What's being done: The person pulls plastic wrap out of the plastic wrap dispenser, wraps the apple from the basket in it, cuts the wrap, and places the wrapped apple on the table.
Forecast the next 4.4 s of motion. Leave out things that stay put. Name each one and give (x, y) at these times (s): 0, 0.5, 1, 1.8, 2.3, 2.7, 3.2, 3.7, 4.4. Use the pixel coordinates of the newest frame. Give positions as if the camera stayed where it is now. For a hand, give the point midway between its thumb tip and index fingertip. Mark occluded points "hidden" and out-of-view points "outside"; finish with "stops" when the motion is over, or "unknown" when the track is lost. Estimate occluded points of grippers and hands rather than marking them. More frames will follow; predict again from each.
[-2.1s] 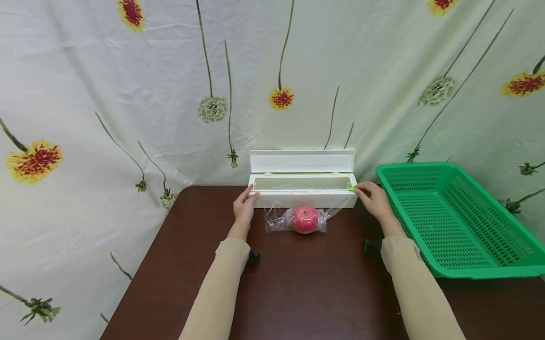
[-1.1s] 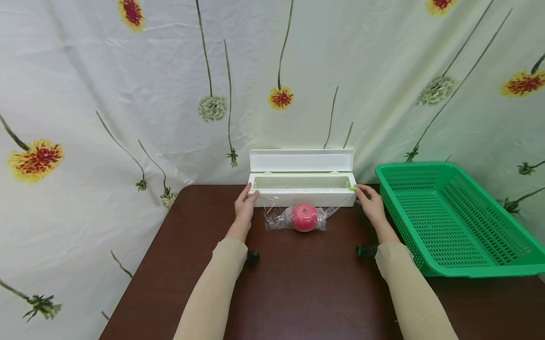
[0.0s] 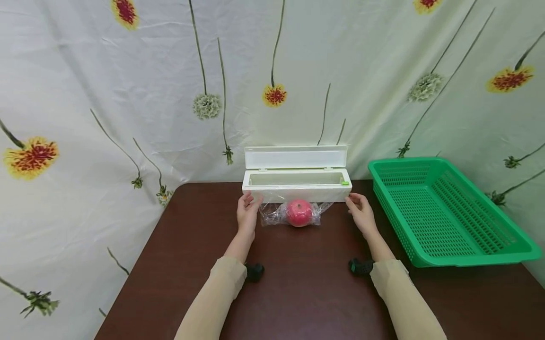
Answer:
red apple: (299, 213) (299, 213) (299, 213) (299, 213) (299, 215) (300, 218) (301, 223) (303, 227) (304, 233)
clear plastic wrap sheet: (294, 208) (294, 208) (294, 208) (296, 209) (297, 210) (297, 211) (298, 213) (299, 217) (298, 222)
left hand: (246, 194) (261, 202) (268, 209) (274, 212) (276, 215) (277, 219) (278, 224) (279, 229) (280, 233)
right hand: (337, 195) (320, 205) (312, 207) (302, 211) (300, 213) (298, 218) (299, 223) (299, 228) (301, 233)

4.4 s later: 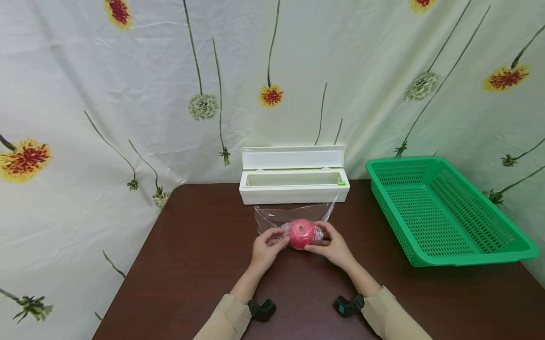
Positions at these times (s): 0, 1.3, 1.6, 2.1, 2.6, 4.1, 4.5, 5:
red apple: (301, 233) (300, 240) (300, 237) (301, 232) (302, 227) (304, 214) stops
left hand: (277, 234) (275, 240) (275, 238) (275, 232) (276, 225) (270, 210) (261, 207) (249, 203)
right hand: (299, 234) (297, 239) (298, 236) (298, 230) (299, 224) (297, 212) stops

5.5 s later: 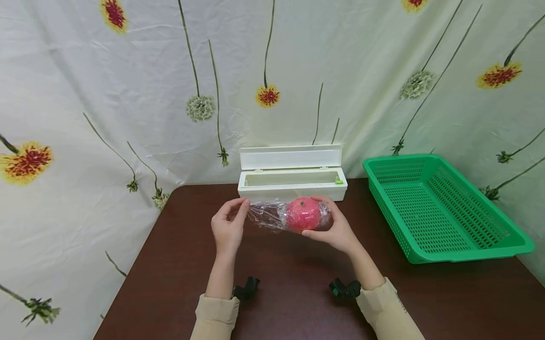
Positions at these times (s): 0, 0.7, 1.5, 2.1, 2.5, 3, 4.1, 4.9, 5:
red apple: (303, 214) (297, 218) (296, 219) (294, 220) (294, 219) (292, 220) (291, 221) (286, 218) (287, 218)
clear plastic wrap sheet: (290, 214) (291, 218) (300, 219) (299, 220) (299, 219) (297, 220) (297, 220) (297, 215) (298, 215)
left hand: (237, 200) (270, 205) (276, 207) (281, 210) (284, 213) (284, 213) (282, 213) (276, 210) (277, 210)
right hand: (298, 214) (291, 217) (289, 218) (288, 219) (288, 220) (289, 217) (306, 206) (320, 200) (321, 200)

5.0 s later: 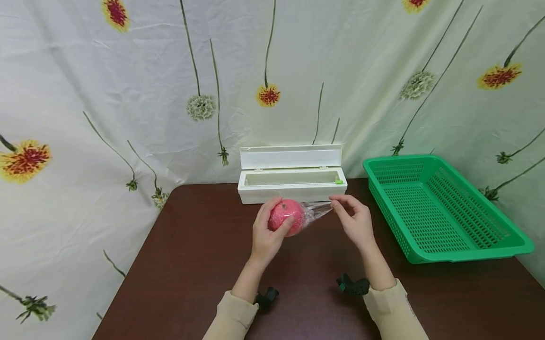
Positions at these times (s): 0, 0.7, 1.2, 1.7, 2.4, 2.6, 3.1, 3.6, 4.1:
red apple: (287, 217) (291, 220) (301, 226) (302, 227) (303, 226) (301, 225) (297, 221) (299, 220) (306, 218)
clear plastic wrap sheet: (298, 214) (303, 217) (307, 227) (304, 227) (303, 226) (301, 225) (299, 221) (301, 221) (308, 225)
left hand: (277, 209) (283, 212) (294, 217) (296, 219) (296, 218) (293, 217) (285, 212) (287, 212) (291, 217)
right hand: (321, 200) (325, 195) (306, 201) (298, 205) (298, 206) (298, 206) (291, 215) (287, 218) (296, 216)

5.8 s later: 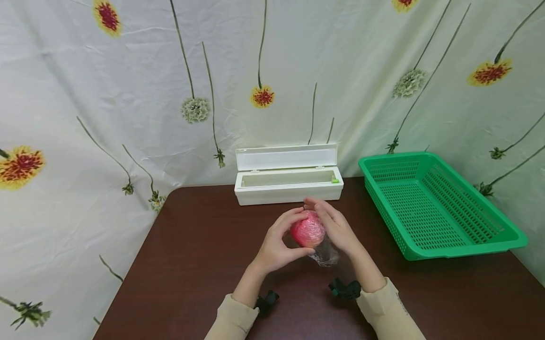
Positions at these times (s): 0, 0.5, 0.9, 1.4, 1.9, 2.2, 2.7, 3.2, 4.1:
red apple: (307, 230) (303, 221) (301, 218) (303, 219) (301, 221) (300, 222) (301, 220) (302, 220) (306, 230)
clear plastic wrap sheet: (316, 238) (308, 226) (306, 222) (307, 222) (304, 221) (301, 222) (303, 221) (304, 220) (307, 231)
left hand: (299, 233) (295, 226) (290, 222) (289, 220) (279, 210) (280, 212) (282, 214) (283, 216) (294, 227)
right hand: (300, 203) (297, 201) (293, 205) (294, 207) (291, 211) (289, 212) (290, 215) (292, 219) (296, 209)

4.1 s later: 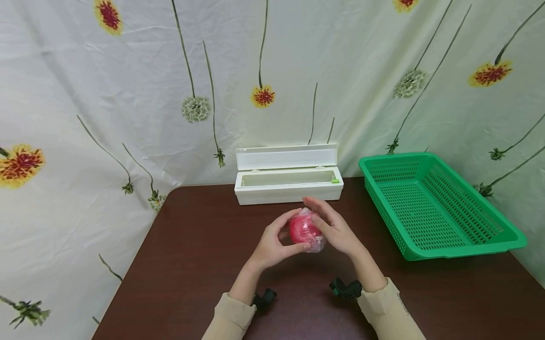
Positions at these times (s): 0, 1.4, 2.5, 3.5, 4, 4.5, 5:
red apple: (306, 230) (304, 222) (303, 220) (301, 219) stops
clear plastic wrap sheet: (307, 230) (305, 222) (304, 220) (304, 219) (300, 217) stops
left hand: (294, 227) (291, 221) (289, 219) (286, 219) (284, 216) stops

